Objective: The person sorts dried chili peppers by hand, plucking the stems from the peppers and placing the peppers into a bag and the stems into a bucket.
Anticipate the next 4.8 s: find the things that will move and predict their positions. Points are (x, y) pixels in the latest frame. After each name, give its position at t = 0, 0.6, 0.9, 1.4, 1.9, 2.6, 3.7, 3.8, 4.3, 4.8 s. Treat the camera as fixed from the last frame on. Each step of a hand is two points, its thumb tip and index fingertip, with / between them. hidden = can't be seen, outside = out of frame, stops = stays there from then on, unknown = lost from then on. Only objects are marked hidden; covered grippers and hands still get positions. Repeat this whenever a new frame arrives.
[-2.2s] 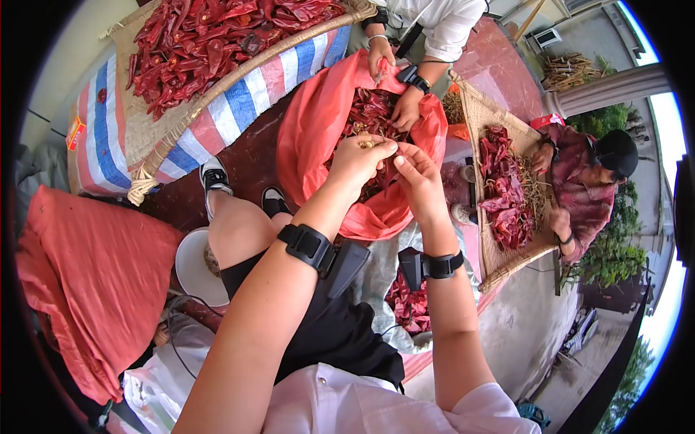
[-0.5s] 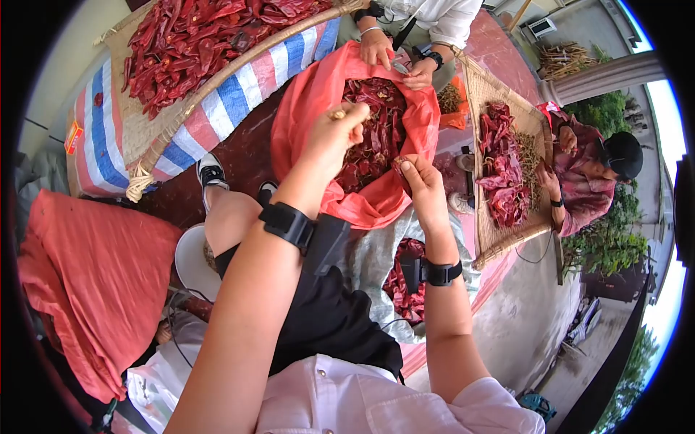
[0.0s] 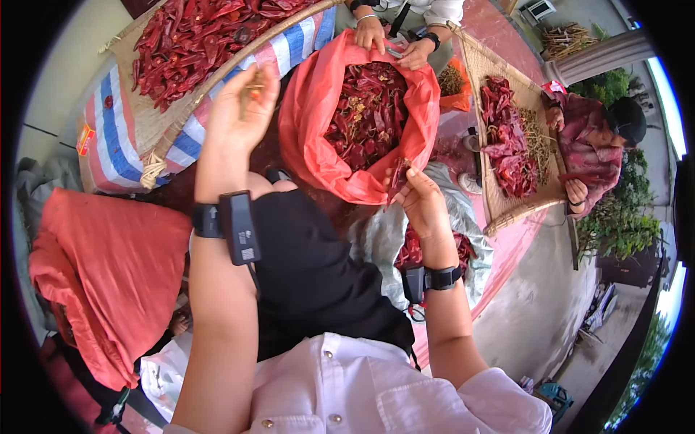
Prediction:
dried red chili pepper: (396, 180) (413, 207) (417, 215) (444, 235) (439, 235) (421, 221) (442, 224) (442, 223) (431, 219) (435, 219)
handful of chili stems: (252, 90) (227, 253) (227, 253) hidden hidden hidden hidden hidden hidden hidden
left hand: (251, 70)/(258, 66) (176, 238)/(187, 245) (162, 214)/(171, 218) (445, 194)/(445, 190) (432, 227)/(434, 220) (415, 204)/(409, 208) (435, 214)/(434, 212) (435, 213)/(435, 213) (412, 188)/(411, 190) (411, 180)/(411, 195)
right hand: (413, 170)/(401, 163) (429, 204)/(418, 197) (431, 211)/(422, 201) (451, 229)/(446, 223) (441, 231)/(440, 230) (423, 220)/(420, 216) (431, 226)/(431, 211) (430, 225)/(441, 210) (424, 222)/(421, 213) (431, 220)/(430, 208)

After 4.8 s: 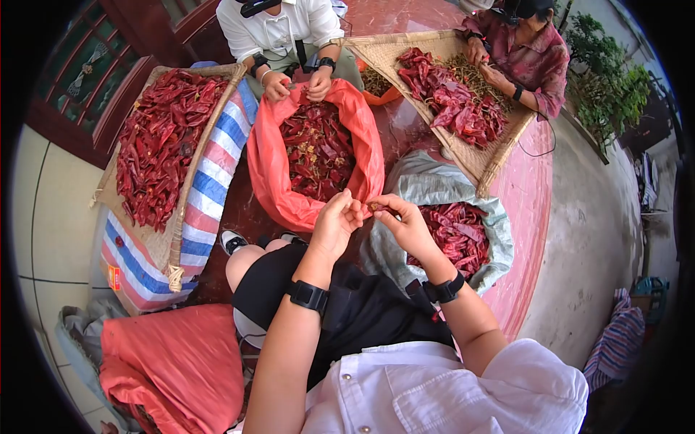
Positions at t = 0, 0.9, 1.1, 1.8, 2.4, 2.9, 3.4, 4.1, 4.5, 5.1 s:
dried red chili pepper: (381, 209) (384, 218) (436, 224) hidden hidden hidden hidden hidden hidden hidden
dried red chili pepper: hidden hidden hidden hidden hidden hidden hidden (327, 162) (334, 171) (336, 185)
left hand: (343, 190)/(349, 203) (371, 216)/(374, 219) (353, 197)/(358, 197) (317, 182)/(322, 181) (329, 186)/(332, 186) (283, 176)/(294, 174) (247, 173)/(256, 169) (263, 167)/(270, 166) (280, 181)/(283, 181) (323, 188)/(305, 166)
right hand: (378, 213)/(372, 203) (382, 223)/(376, 213) (431, 233)/(430, 218) (417, 261)/(433, 242) (430, 233)/(444, 216) (417, 236)/(425, 231) (322, 196)/(321, 178) (325, 164)/(326, 157) (329, 164)/(326, 158) (329, 176)/(323, 168)

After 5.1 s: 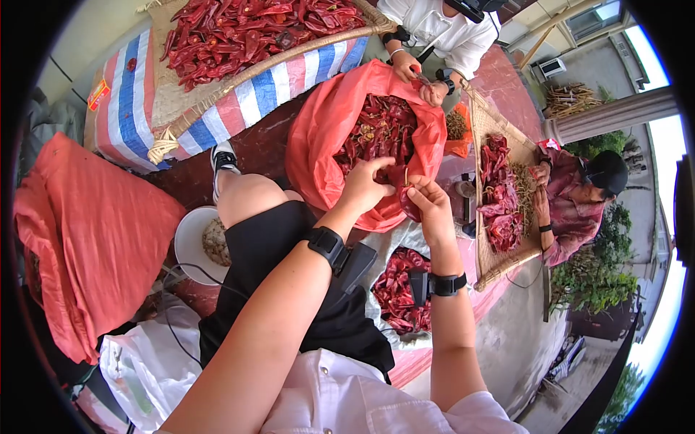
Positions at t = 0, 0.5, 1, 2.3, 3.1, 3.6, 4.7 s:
dried red chili pepper: (409, 202) (428, 202) (417, 203) (401, 227) (413, 238) (413, 235) (414, 228)
left hand: (391, 192)/(390, 161) (390, 178)/(399, 178) (402, 195)/(405, 200) (413, 197)/(407, 201) (403, 191)/(406, 193) (415, 225)/(418, 219) (403, 192)/(405, 192)
right hand: (411, 190)/(410, 179) (426, 196)/(424, 180) (421, 192)/(412, 181) (420, 197)/(401, 205) (441, 212)/(411, 231) (433, 206)/(407, 231) (436, 209)/(409, 216)

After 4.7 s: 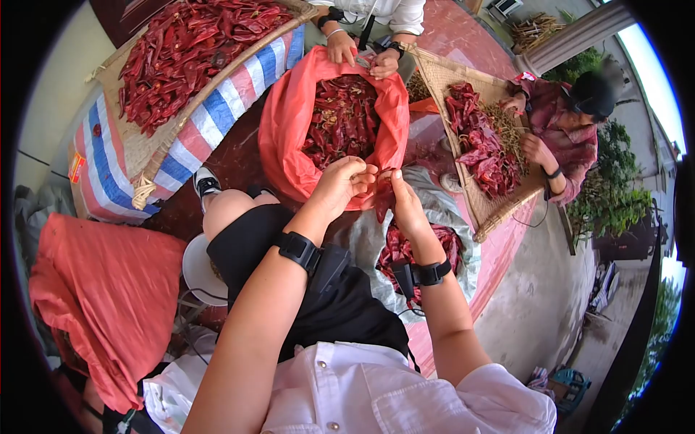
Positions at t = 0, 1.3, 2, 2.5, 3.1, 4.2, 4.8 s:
dried red chili pepper: (383, 195) (379, 181) (382, 179) (382, 177) (384, 184) (388, 187) (378, 199)
left hand: (361, 163)/(364, 162) (373, 170)/(375, 175) (372, 169)/(372, 171) (371, 174)/(369, 172) (372, 181)/(371, 177) (377, 181)/(369, 182) (366, 199)/(364, 193)
right hand: (399, 170)/(375, 185) (382, 177)/(377, 174) (383, 173)/(379, 175) (384, 176)/(383, 176) (384, 181)/(382, 182) (385, 184)/(382, 189) (376, 196)/(375, 203)

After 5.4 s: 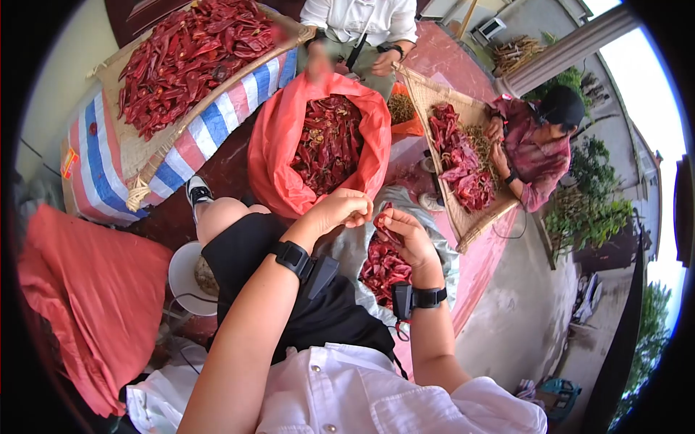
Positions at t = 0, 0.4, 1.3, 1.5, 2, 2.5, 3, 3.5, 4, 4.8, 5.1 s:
dried red chili pepper: (384, 225) (412, 256) hidden hidden hidden hidden hidden hidden hidden hidden hidden
dried red chili pepper: hidden hidden hidden hidden hidden (332, 162) (350, 169) (376, 202) (391, 237) (399, 229) (397, 234)
small bunch of chili stems: hidden hidden (292, 160) (294, 150) (293, 130) hidden hidden hidden hidden hidden hidden
left hand: (365, 212)/(368, 215) (353, 192)/(359, 186) (290, 143)/(290, 144) (290, 131)/(292, 136) (292, 131)/(297, 134) (325, 153)/(326, 153) (343, 165)/(344, 175) (364, 206)/(361, 209) (386, 234)/(379, 234) (393, 225)/(388, 226) (396, 220)/(394, 219)
right hand: (386, 218)/(381, 218) (408, 254)/(404, 251) (388, 272)/(393, 272) (367, 212)/(368, 215) (341, 167)/(340, 167) (353, 164)/(341, 157) (360, 185)/(355, 156) (374, 211)/(371, 195) (390, 244)/(390, 233) (395, 229)/(390, 237) (398, 229)/(392, 230)

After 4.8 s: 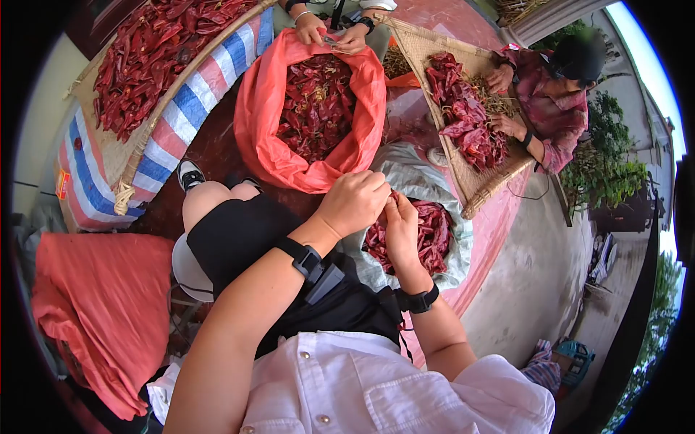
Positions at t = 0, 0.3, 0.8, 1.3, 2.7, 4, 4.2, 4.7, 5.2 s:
dried red chili pepper: hidden hidden hidden hidden (378, 156) (412, 220) (410, 221) (403, 214) hidden
small bunch of chili stems: hidden hidden hidden (284, 95) hidden hidden hidden hidden (395, 166)
left hand: (384, 195)/(378, 196) (387, 189)/(385, 188) (365, 158)/(377, 157) (287, 100)/(293, 93) (363, 166)/(359, 171) (405, 214)/(399, 216) (404, 214)/(398, 217) (398, 205)/(398, 211) (396, 168)/(399, 172)
right hand: (388, 198)/(383, 208) (391, 199)/(385, 200) (412, 225)/(425, 208) (343, 149)/(346, 131) (393, 170)/(380, 160) (416, 220)/(419, 223) (416, 219)/(418, 224) (409, 211)/(412, 220) (414, 243)/(427, 215)

